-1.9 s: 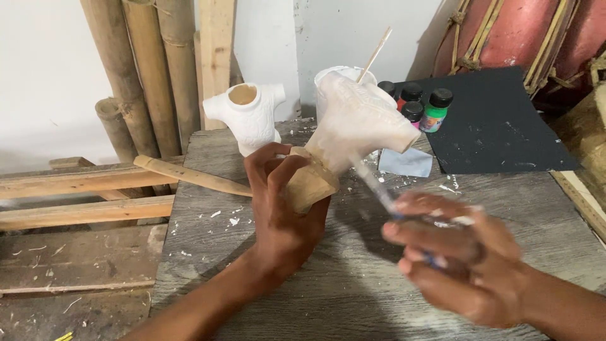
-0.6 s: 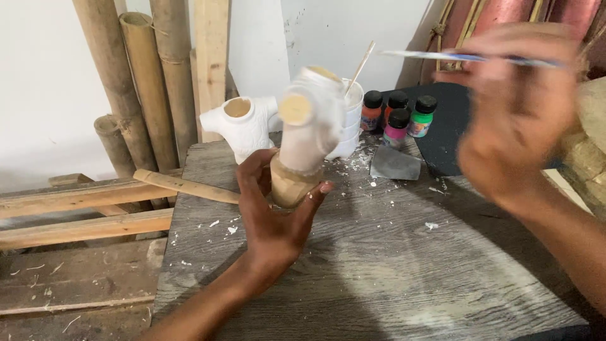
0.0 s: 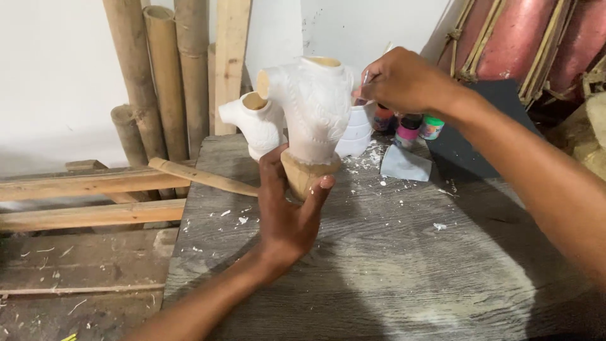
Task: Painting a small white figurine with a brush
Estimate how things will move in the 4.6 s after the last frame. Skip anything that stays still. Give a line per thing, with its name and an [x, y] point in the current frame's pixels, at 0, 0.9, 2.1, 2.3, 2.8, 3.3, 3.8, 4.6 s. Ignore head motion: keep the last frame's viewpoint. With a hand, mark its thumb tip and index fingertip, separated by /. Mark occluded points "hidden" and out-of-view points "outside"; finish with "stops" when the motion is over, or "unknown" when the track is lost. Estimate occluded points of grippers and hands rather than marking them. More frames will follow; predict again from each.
larger white-painted wooden torso figurine: [312, 125] [294, 125] [340, 134] stops
blue-handled paintbrush: [365, 80] [416, 58] [502, 143] [500, 149] [482, 160] [474, 163] stops
left hand: [326, 177]/[291, 150] [314, 168]/[272, 145] [338, 179]/[301, 144] [339, 180]/[304, 147] stops
right hand: [356, 94]/[360, 105] [451, 40]/[438, 42] [504, 139]/[554, 140] [495, 146]/[542, 151] [484, 168]/[542, 178] [488, 166]/[487, 175] [489, 181]/[507, 204] [489, 182]/[525, 208]

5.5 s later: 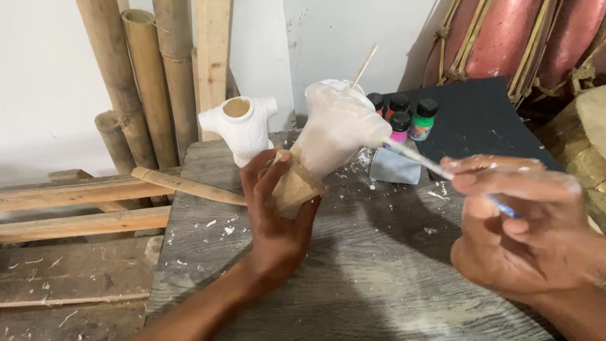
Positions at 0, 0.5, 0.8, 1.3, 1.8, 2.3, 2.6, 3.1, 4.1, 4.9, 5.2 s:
blue-handled paintbrush: [457, 180] [442, 194] [458, 177] [464, 175] [443, 190] [446, 192] [453, 181] [434, 194] [446, 176] [420, 211] [451, 177]
right hand: [472, 197]/[480, 229] [463, 210]/[461, 232] [479, 196]/[484, 218] [484, 197]/[505, 204] [468, 209]/[491, 240] [467, 208]/[504, 244] [471, 204]/[494, 238] [454, 226]/[444, 195] [468, 215]/[459, 203] [439, 237]/[440, 229] [464, 213]/[460, 201]

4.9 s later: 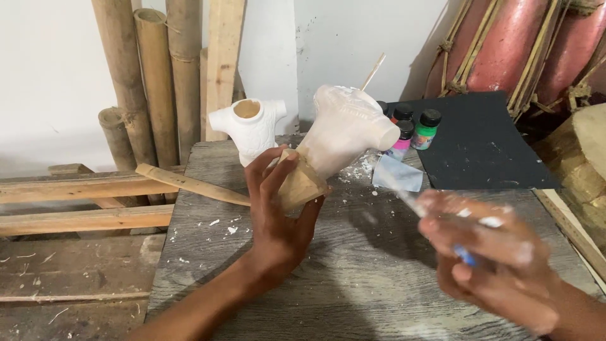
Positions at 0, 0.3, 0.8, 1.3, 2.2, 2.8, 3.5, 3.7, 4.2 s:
blue-handled paintbrush: [426, 216] [457, 185] [431, 212] [440, 211] [454, 191] [430, 211] [407, 212] [405, 213] [417, 221]
left hand: [320, 191]/[292, 159] [318, 191]/[291, 159] [319, 189]/[289, 158] [319, 190]/[289, 159] [319, 191]/[291, 161] [321, 187]/[287, 155] [324, 190]/[311, 173] [325, 192]/[311, 174] [332, 197]/[292, 165]
right hand: [445, 241]/[446, 234] [469, 219]/[464, 208] [461, 254]/[438, 216] [443, 257]/[450, 235] [477, 233]/[466, 220] [444, 238]/[460, 255] [426, 233]/[440, 243] [423, 234]/[429, 239] [436, 245]/[442, 252]

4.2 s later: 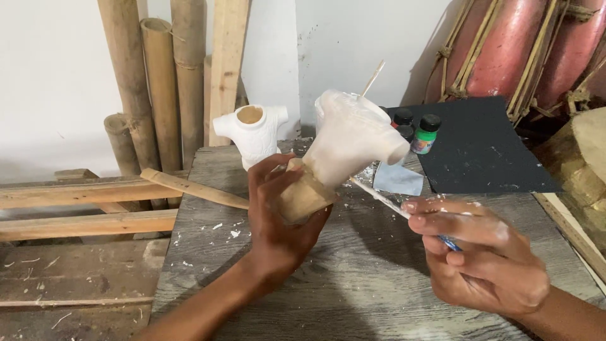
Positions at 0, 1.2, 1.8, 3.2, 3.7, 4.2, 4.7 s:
larger white-painted wooden torso figurine: [339, 150] [342, 150] [331, 156] [290, 137] [294, 140] [307, 136] [300, 140]
blue-handled paintbrush: [417, 222] [409, 224] [426, 210] [387, 86] [415, 99] [425, 99] [419, 109]
left hand: [333, 199]/[295, 167] [336, 201]/[325, 182] [330, 210]/[312, 185] [316, 187]/[307, 160] [323, 194]/[301, 164] [321, 189]/[297, 157] [343, 195]/[315, 163]
right hand: [435, 244]/[441, 252] [431, 267]/[412, 220] [455, 252]/[437, 231] [421, 54]/[408, 73] [428, 91]/[436, 85] [437, 95]/[448, 97] [433, 103]/[440, 102]

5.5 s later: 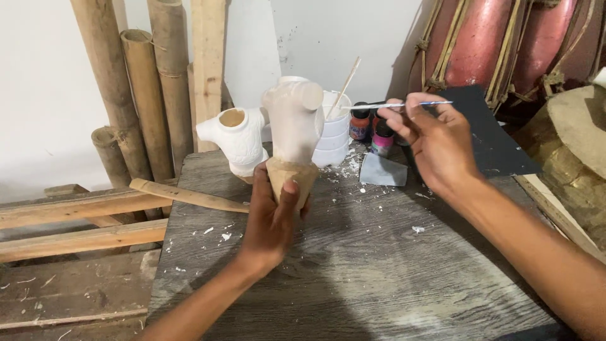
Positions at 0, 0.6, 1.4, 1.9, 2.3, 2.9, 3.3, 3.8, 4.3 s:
larger white-painted wooden torso figurine: [294, 140] [296, 138] [324, 149] stops
blue-handled paintbrush: [398, 105] [428, 90] [375, 202] [370, 215] [365, 223] [373, 225] [377, 221] [386, 223] [389, 223]
left hand: [287, 181]/[294, 170] [309, 184]/[286, 159] [324, 200]/[282, 163] [323, 202]/[283, 163] [324, 203]/[283, 163] [324, 203]/[283, 162] [322, 202]/[280, 163] [321, 202]/[277, 161] [325, 204]/[283, 166]
right hand: [410, 103]/[410, 102] [439, 94]/[437, 92] [380, 212]/[374, 207] [376, 218]/[366, 224] [370, 231]/[363, 233] [371, 237]/[369, 241] [378, 236]/[373, 234] [383, 242]/[376, 235] [386, 236]/[381, 233]

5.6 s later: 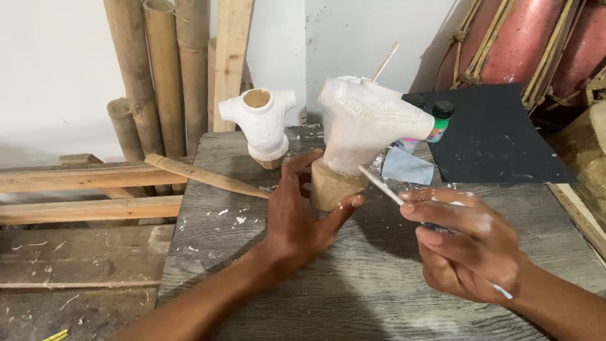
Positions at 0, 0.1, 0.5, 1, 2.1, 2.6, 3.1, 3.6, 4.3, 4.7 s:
larger white-painted wooden torso figurine: [358, 140] [357, 141] [360, 145] [359, 145] [357, 144] [362, 147] stops
blue-handled paintbrush: [428, 225] [427, 231] [416, 241] [420, 241] [413, 239] [407, 247] [407, 247] [406, 251] [411, 238] [412, 241]
right hand: [430, 240]/[421, 232] [428, 246]/[418, 237] [419, 254]/[409, 246] [409, 255]/[405, 251] [404, 244]/[406, 244] [406, 266]/[400, 255] [405, 268]/[406, 257] [408, 274]/[403, 264] [407, 258]/[408, 247] [416, 262]/[411, 252]

